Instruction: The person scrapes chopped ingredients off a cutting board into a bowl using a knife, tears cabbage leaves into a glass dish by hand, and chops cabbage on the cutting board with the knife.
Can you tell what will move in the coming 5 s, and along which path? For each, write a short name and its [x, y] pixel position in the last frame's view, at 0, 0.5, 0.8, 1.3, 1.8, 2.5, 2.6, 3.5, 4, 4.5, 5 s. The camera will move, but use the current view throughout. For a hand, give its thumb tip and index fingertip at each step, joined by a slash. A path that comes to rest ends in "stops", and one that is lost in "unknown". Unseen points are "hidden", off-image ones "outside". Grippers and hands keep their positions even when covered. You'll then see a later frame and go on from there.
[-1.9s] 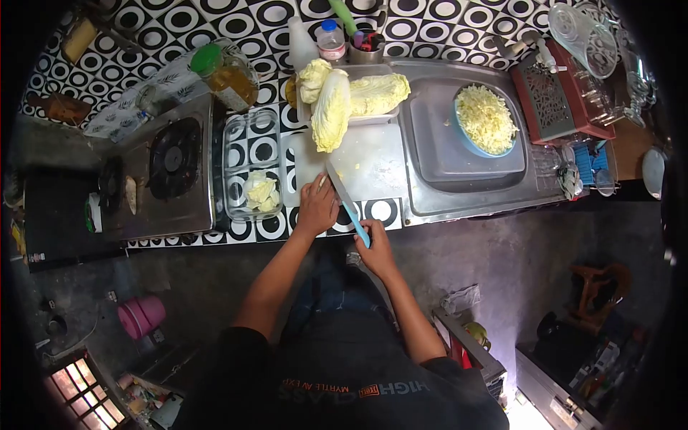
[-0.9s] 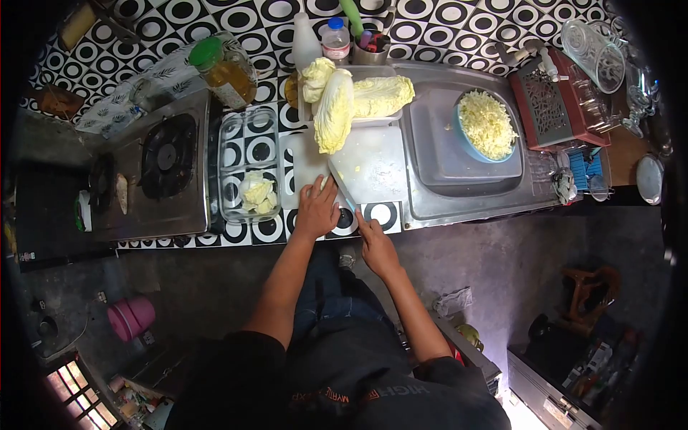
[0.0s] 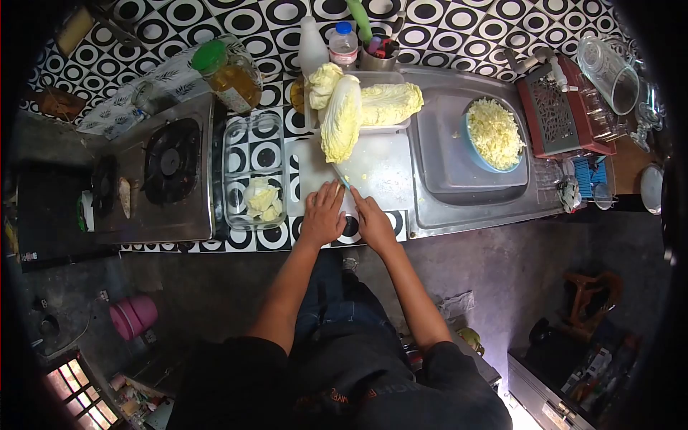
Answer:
kitchen knife with blue handle: [345, 183] [357, 196] [357, 202] [358, 199] [358, 197] [336, 181] [339, 180] [354, 210] [355, 211] [355, 210] [345, 194]
right hand: [359, 212]/[353, 186] [374, 227]/[366, 203] [380, 232]/[368, 209] [385, 226]/[371, 205] [390, 225]/[370, 201] [367, 209]/[347, 185] [369, 210]/[351, 185] [368, 242]/[362, 219] [369, 241]/[363, 218] [370, 237]/[363, 213] [360, 222]/[352, 196]

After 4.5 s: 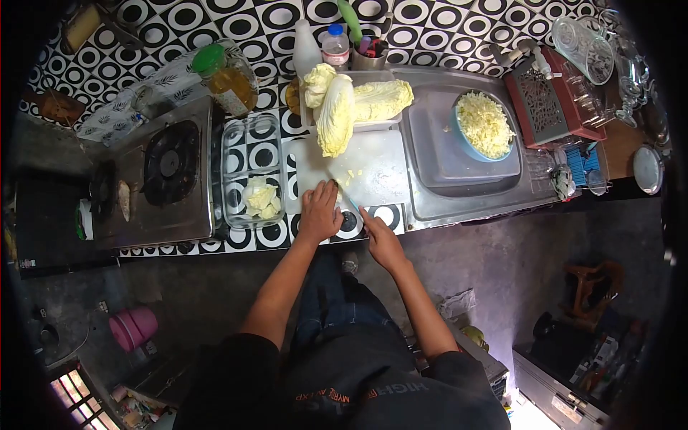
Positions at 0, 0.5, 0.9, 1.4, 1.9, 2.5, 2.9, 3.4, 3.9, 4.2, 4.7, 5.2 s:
kitchen knife with blue handle: [353, 204] [342, 189] [335, 178] [347, 188] [351, 204] [351, 205] [352, 203] [351, 200] [338, 185] [344, 193] [353, 197] [357, 200]
right hand: [368, 231]/[361, 207] [357, 216]/[349, 191] [352, 208]/[342, 181] [363, 217]/[355, 192] [367, 234]/[360, 209] [370, 235]/[360, 210] [370, 232]/[362, 207] [369, 229]/[359, 203] [355, 214]/[345, 188] [361, 223]/[352, 197] [369, 228]/[363, 205] [369, 233]/[367, 207]

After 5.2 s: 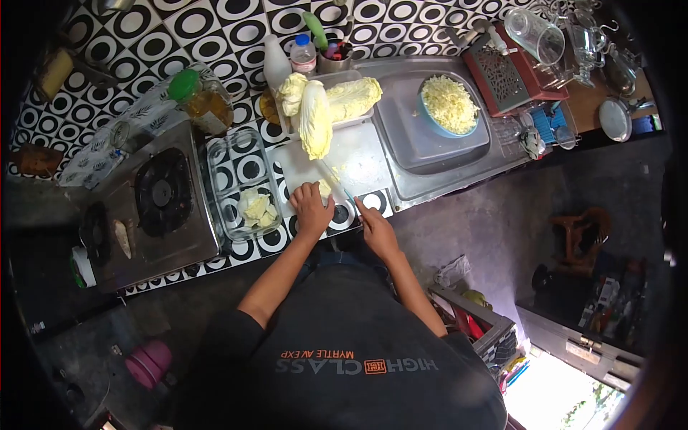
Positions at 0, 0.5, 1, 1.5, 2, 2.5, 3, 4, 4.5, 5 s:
kitchen knife with blue handle: [346, 193] [338, 200] [337, 201] [335, 197] [326, 183] [327, 176] [331, 197] stops
left hand: [330, 198]/[317, 183] [317, 203]/[320, 185] [320, 209]/[321, 188] [321, 210]/[321, 186] [321, 212]/[321, 188] [323, 209]/[322, 185] [316, 202]/[311, 183] [321, 192]/[315, 182] [322, 200]/[320, 188] [321, 198]/[320, 185]
right hand: [363, 221]/[357, 198] [353, 226]/[347, 204] [349, 227]/[345, 206] [350, 228]/[343, 203] [337, 213]/[331, 187] [344, 205]/[335, 180] [346, 225]/[339, 202] [343, 224]/[339, 203] [344, 224]/[340, 200] [346, 222]/[338, 195]

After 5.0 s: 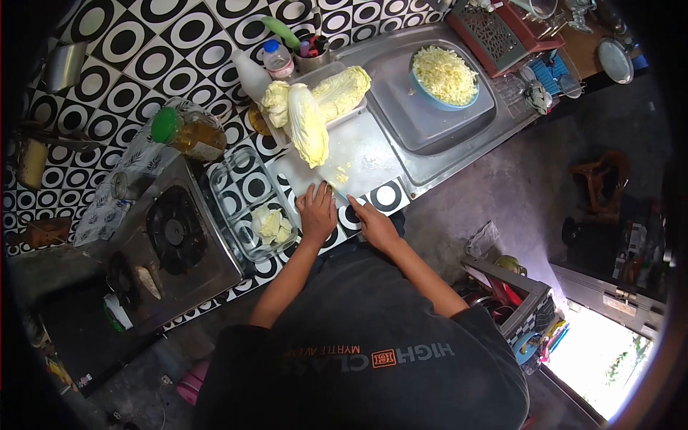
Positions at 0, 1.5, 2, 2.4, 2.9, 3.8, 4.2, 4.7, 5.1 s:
kitchen knife with blue handle: [341, 195] [336, 187] [346, 195] [348, 193] [350, 194] [352, 192] [350, 192] [347, 188] [325, 183]
left hand: [333, 201]/[329, 188] [336, 198]/[317, 187] [339, 202]/[327, 190] [344, 206]/[333, 193] [346, 207]/[333, 194] [351, 209]/[332, 190] stops
right hand: [363, 221]/[349, 196] [357, 197]/[342, 182] [369, 212]/[354, 195] [373, 210]/[357, 194] [378, 208]/[358, 192] [383, 206]/[358, 187] [382, 206]/[356, 187] [377, 202]/[353, 186] [354, 200]/[331, 180]

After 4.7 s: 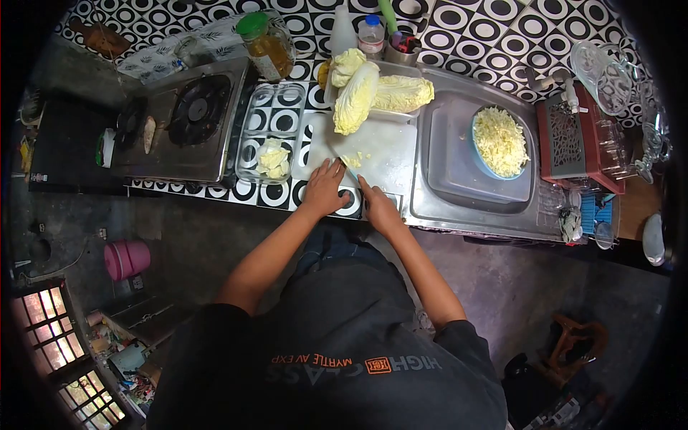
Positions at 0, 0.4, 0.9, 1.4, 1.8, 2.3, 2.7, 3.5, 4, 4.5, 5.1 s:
kitchen knife with blue handle: [354, 173] [339, 156] [337, 153] [349, 172] [350, 174] [347, 180] [345, 182] [347, 178] [348, 177] [344, 164] [346, 156]
left hand: [346, 196]/[341, 166] [343, 196]/[341, 166] [337, 195]/[340, 165] [331, 188]/[339, 165] [329, 185]/[337, 165] [334, 179]/[336, 164] [336, 183]/[337, 166] [337, 188]/[338, 168] stops
right hand: [370, 203]/[360, 175] [353, 187]/[347, 157] [356, 182]/[345, 155] [357, 200]/[354, 175] [358, 197]/[358, 174] [348, 208]/[353, 185] [347, 212]/[350, 189] [357, 216]/[354, 185] [357, 211]/[355, 180] [350, 196]/[349, 168] [354, 190]/[353, 163]

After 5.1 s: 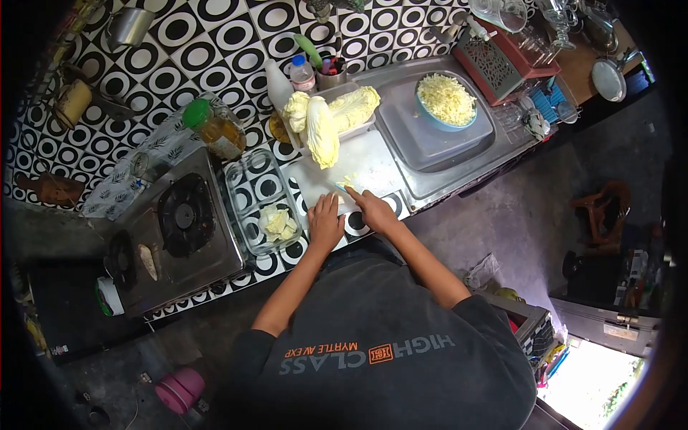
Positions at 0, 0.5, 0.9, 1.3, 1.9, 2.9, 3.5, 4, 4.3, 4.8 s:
kitchen knife with blue handle: [339, 185] [348, 202] [350, 205] [351, 205] [351, 205] [332, 194] [340, 193] [355, 202] [362, 203] [370, 208]
right hand: [361, 208]/[347, 187] [373, 225]/[357, 203] [376, 228]/[360, 206] [374, 227]/[359, 206] [378, 227]/[359, 205] [358, 212]/[341, 193] [366, 204]/[349, 189] [377, 215]/[361, 199] [384, 217]/[370, 201] [392, 220]/[378, 206]

